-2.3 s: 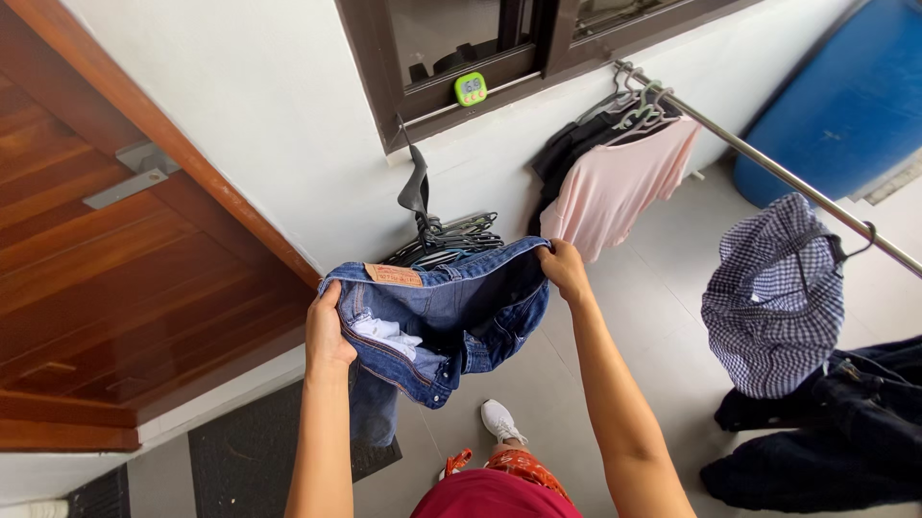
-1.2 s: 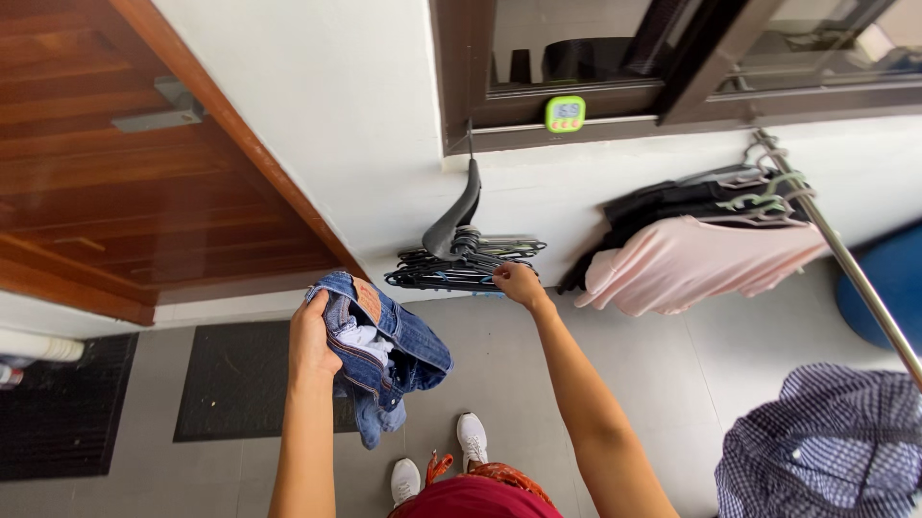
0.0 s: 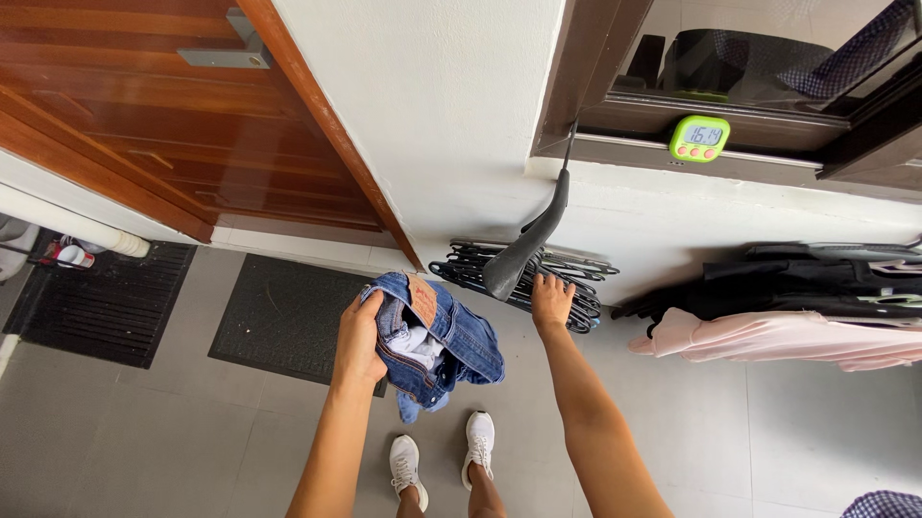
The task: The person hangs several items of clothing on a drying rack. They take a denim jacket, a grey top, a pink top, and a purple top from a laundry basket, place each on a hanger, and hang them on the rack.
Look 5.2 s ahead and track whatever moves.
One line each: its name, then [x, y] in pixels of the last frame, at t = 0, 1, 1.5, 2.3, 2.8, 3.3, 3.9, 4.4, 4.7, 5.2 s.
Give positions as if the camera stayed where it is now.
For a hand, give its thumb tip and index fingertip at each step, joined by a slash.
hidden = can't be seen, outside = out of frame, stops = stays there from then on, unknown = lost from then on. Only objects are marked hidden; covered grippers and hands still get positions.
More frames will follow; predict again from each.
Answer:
blue denim shorts: [432, 342] [438, 380] [443, 442] outside outside outside outside outside outside [756, 461]
black plastic hanger: hidden [584, 341] [619, 405] outside outside outside outside outside outside outside
left hand: [378, 290]/[393, 284] [377, 296]/[394, 289] [403, 342]/[424, 338] [495, 404]/[513, 403] [592, 431]/[608, 419] [633, 427]/[630, 401] [656, 423]/[653, 398] outside outside/[715, 483] [683, 463]/[673, 431]
right hand: [540, 287]/[540, 280] [543, 336]/[569, 350] [605, 387]/[614, 393] [682, 508]/outside outside/[883, 484] outside outside outside outside outside

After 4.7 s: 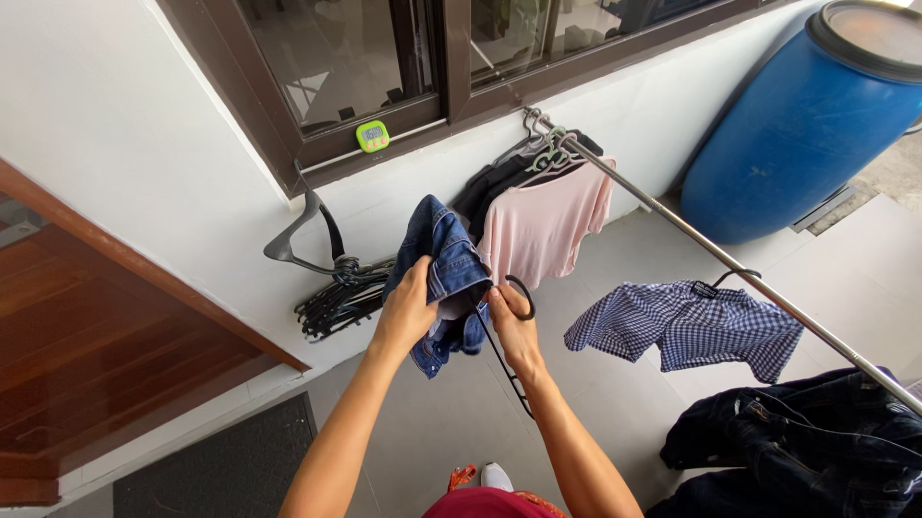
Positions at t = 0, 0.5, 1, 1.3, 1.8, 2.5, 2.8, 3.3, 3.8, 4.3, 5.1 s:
blue denim shorts: [447, 281] [449, 237] [470, 232] [484, 244] [528, 247] [514, 283] [491, 307] [513, 328] [523, 331] [529, 339] [538, 326]
black plastic hanger: [501, 334] [507, 311] [524, 297] [534, 292] [547, 278] [531, 268] [527, 262] [512, 254] [530, 266] [539, 279] [560, 267]
left hand: [435, 295]/[425, 252] [443, 275]/[452, 276] [524, 343]/[518, 318] [541, 359]/[532, 329] [555, 400]/[558, 381] [555, 381]/[547, 373] [498, 337]/[496, 327] [485, 316]/[463, 300] [491, 278]/[486, 259] [496, 255]/[491, 251] [531, 306]/[520, 281]
right hand: [492, 290]/[484, 304] [500, 265]/[494, 275] [521, 233]/[515, 246] [523, 218]/[519, 233] [554, 206]/[554, 213] [524, 255]/[525, 255] [510, 263]/[507, 258] [501, 271]/[499, 262] [522, 286]/[516, 276] [531, 298]/[530, 284] [555, 285]/[551, 278]

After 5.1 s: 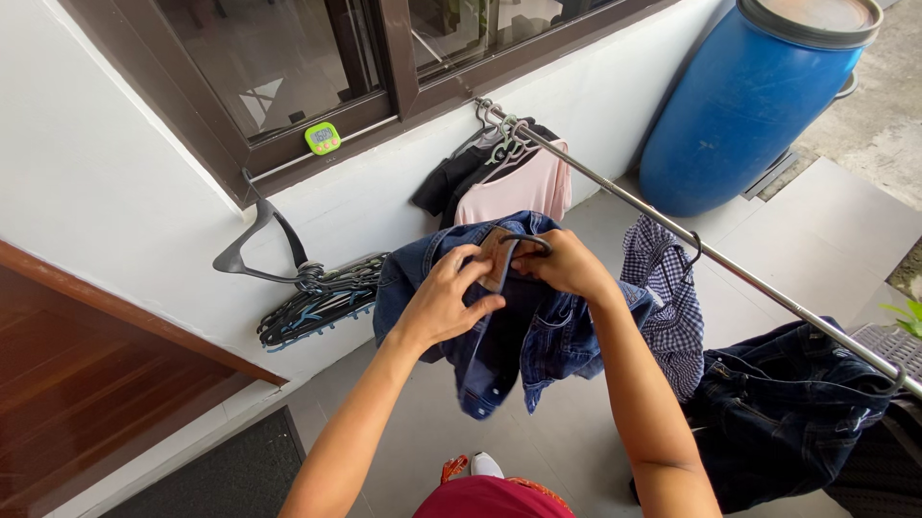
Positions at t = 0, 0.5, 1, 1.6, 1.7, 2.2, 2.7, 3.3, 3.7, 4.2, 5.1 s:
blue denim shorts: [504, 309] [507, 319] [481, 308] [475, 307] [479, 311] [497, 292] [515, 289] [494, 258] [481, 267] [488, 282] [511, 295]
black plastic hanger: [521, 250] [511, 261] [482, 238] [479, 245] [483, 247] [517, 243] [535, 235] [519, 213] [514, 229] [529, 237] [545, 254]
left hand: [495, 290]/[482, 266] [482, 289]/[461, 274] [461, 275]/[440, 276] [455, 281]/[432, 283] [456, 281]/[431, 282] [484, 271]/[459, 268] [500, 258]/[474, 255] [482, 232]/[459, 226] [473, 233]/[460, 218] [496, 267]/[494, 202] [548, 255]/[549, 233]
right hand: [518, 268]/[514, 261] [508, 276]/[502, 262] [515, 258]/[536, 225] [565, 215]/[563, 227] [577, 203]/[574, 225] [563, 264]/[572, 268] [565, 281]/[578, 233] [579, 249]/[585, 249] [540, 270]/[540, 243] [546, 288]/[552, 270] [566, 319]/[574, 303]

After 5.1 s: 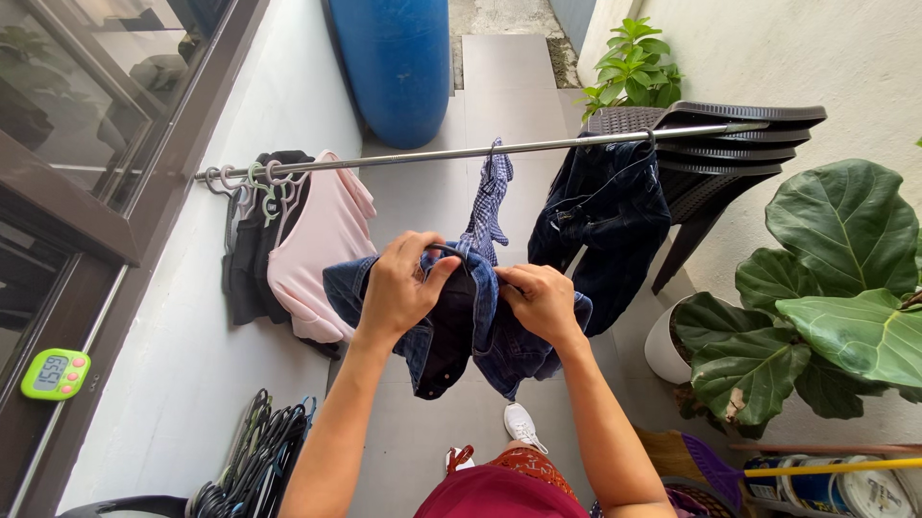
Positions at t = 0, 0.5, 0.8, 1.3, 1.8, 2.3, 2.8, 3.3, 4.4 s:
blue denim shorts: [454, 317] [445, 330] [433, 336] [436, 330] [466, 329] [490, 322] [444, 349] [502, 333] [650, 288]
black plastic hanger: [444, 259] [444, 261] [436, 264] [408, 273] [432, 276] [447, 271] [474, 270] [498, 269] [690, 233]
left hand: [462, 258]/[438, 240] [471, 257]/[438, 263] [462, 261]/[431, 266] [425, 272]/[403, 276] [450, 276]/[433, 280] [465, 266]/[451, 271] [498, 273]/[483, 273] [517, 264]/[505, 266] [545, 198]/[550, 188]
right hand: [500, 288]/[493, 271] [478, 312]/[496, 268] [497, 290]/[515, 258] [521, 278]/[517, 264] [550, 258]/[547, 250] [601, 256]/[602, 252] [500, 323]/[490, 273] [525, 306]/[528, 285] [690, 275]/[702, 281]

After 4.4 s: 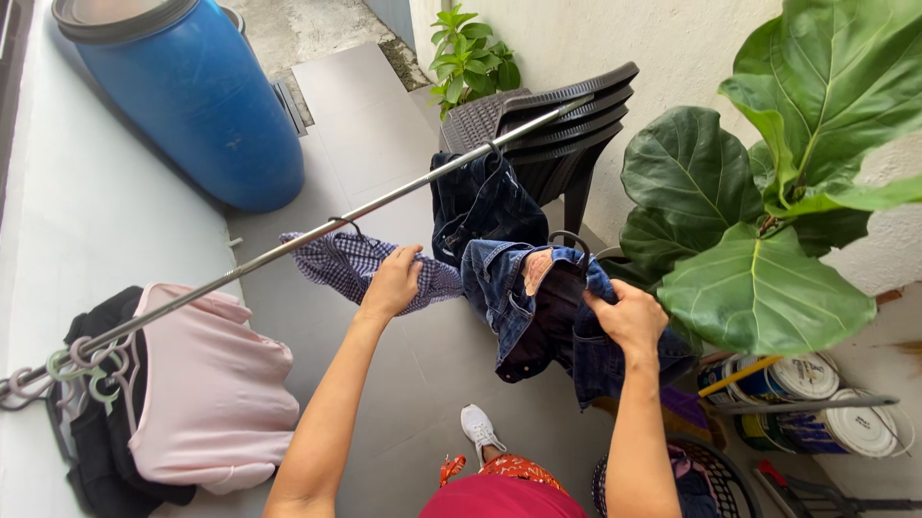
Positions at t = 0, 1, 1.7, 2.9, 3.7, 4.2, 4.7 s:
blue denim shorts: [555, 317] [456, 283] [436, 260] [446, 252] [453, 229] stops
black plastic hanger: [571, 252] [458, 192] [444, 169] [443, 169] [472, 168] stops
blue checkered shorts on a hanger: [367, 269] [331, 270] [341, 272] [361, 260] [384, 281] stops
left hand: [419, 262]/[420, 247] [384, 293]/[383, 286] [390, 308]/[378, 297] [402, 267]/[390, 252] [402, 237]/[394, 246] [476, 295]/[471, 295] [589, 360]/[587, 368]
right hand: [586, 292]/[600, 291] [469, 228]/[478, 231] [446, 203]/[454, 207] [455, 213]/[467, 186] [481, 221]/[485, 198] [559, 316]/[566, 291] [693, 422]/[700, 397]

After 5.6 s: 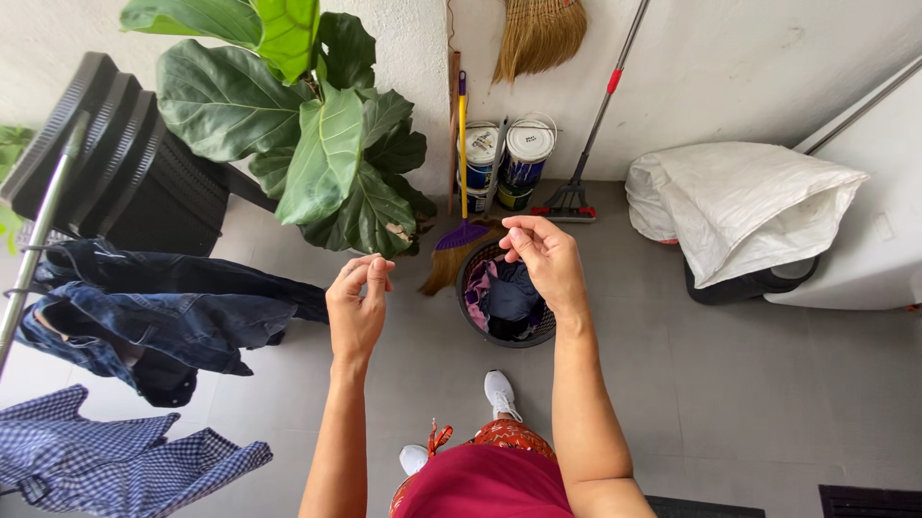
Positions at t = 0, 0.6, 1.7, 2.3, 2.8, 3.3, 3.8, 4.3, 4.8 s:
grey-blue strappy top: [511, 294] [511, 294] [511, 294] [519, 281] [517, 264] [525, 260] [545, 233] [489, 223] [416, 280]
left hand: [382, 260]/[390, 267] [446, 227]/[450, 235] [462, 234]/[457, 223] [471, 243]/[462, 231] [480, 243]/[478, 238] [528, 227]/[522, 230] [513, 123]/[528, 120] [399, 115]/[413, 108] [251, 240]/[277, 234]
right hand: [512, 231]/[504, 224] [550, 214]/[541, 209] [519, 258]/[517, 257] [509, 283]/[514, 264] [513, 274]/[520, 269] [535, 240]/[530, 226] [552, 259]/[561, 232] [570, 236]/[565, 226] [510, 171]/[524, 172]

